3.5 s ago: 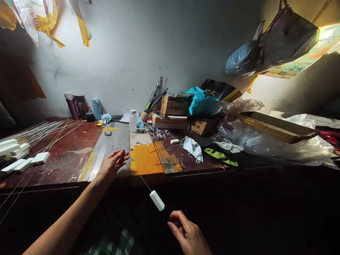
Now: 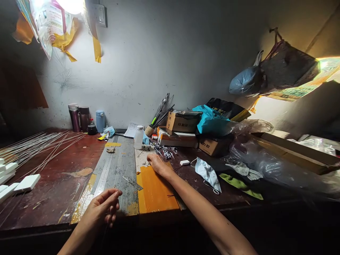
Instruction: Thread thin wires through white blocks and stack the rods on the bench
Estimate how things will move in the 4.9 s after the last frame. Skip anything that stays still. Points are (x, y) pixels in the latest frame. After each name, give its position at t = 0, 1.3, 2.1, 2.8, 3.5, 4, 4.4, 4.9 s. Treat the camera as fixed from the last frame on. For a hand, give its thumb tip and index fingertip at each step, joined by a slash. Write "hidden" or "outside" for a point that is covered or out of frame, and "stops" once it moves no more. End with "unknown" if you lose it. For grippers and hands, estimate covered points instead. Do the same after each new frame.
white block on a thin wire: hidden hidden hidden outside (133, 207) (95, 247) outside outside
short steel ruler: (133, 183) (133, 183) (133, 183) (133, 183) (133, 183) (129, 180) (135, 199) (132, 222)
left hand: (119, 190)/(120, 193) (130, 194)/(128, 197) (133, 188)/(132, 191) outside (138, 221)/(137, 206) outside/(103, 247) outside outside

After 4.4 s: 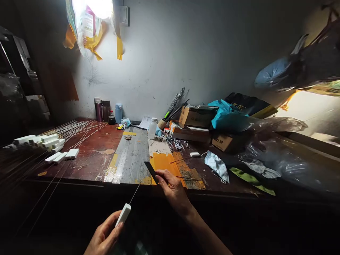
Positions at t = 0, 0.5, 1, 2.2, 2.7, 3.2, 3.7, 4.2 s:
white block on a thin wire: (123, 215) (129, 224) hidden (132, 224) stops
short steel ruler: (151, 171) (149, 187) (156, 189) (157, 189) (153, 195) (148, 197) (141, 204) (137, 208)
left hand: (123, 221)/(129, 212) (127, 228)/(133, 218) unknown
right hand: (157, 177)/(153, 174) (157, 193)/(152, 190) (161, 192)/(159, 193) (164, 197)/(161, 196) (160, 201)/(157, 203) (157, 206)/(154, 208) (151, 215)/(147, 217) (148, 216)/(144, 219)

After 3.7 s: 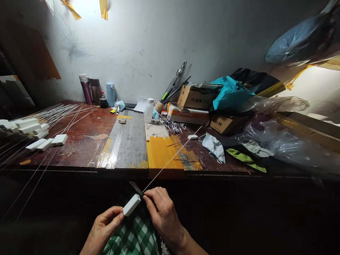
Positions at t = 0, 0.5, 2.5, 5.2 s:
short steel ruler: (137, 189) (133, 193) (150, 148) (150, 148)
left hand: (125, 212)/(127, 212) (125, 212)/(128, 212) (131, 195)/(139, 197) unknown
right hand: (148, 197)/(144, 200) (145, 199)/(141, 202) (160, 206)/(153, 207) (170, 163)/(170, 165)

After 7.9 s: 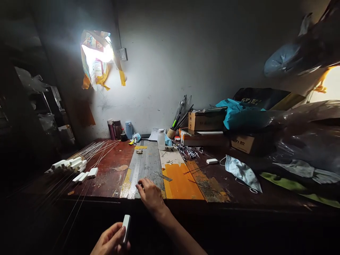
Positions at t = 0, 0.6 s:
white block on a thin wire: (125, 229) (130, 207)
left hand: (126, 221)/(129, 229) (131, 202)/(132, 206)

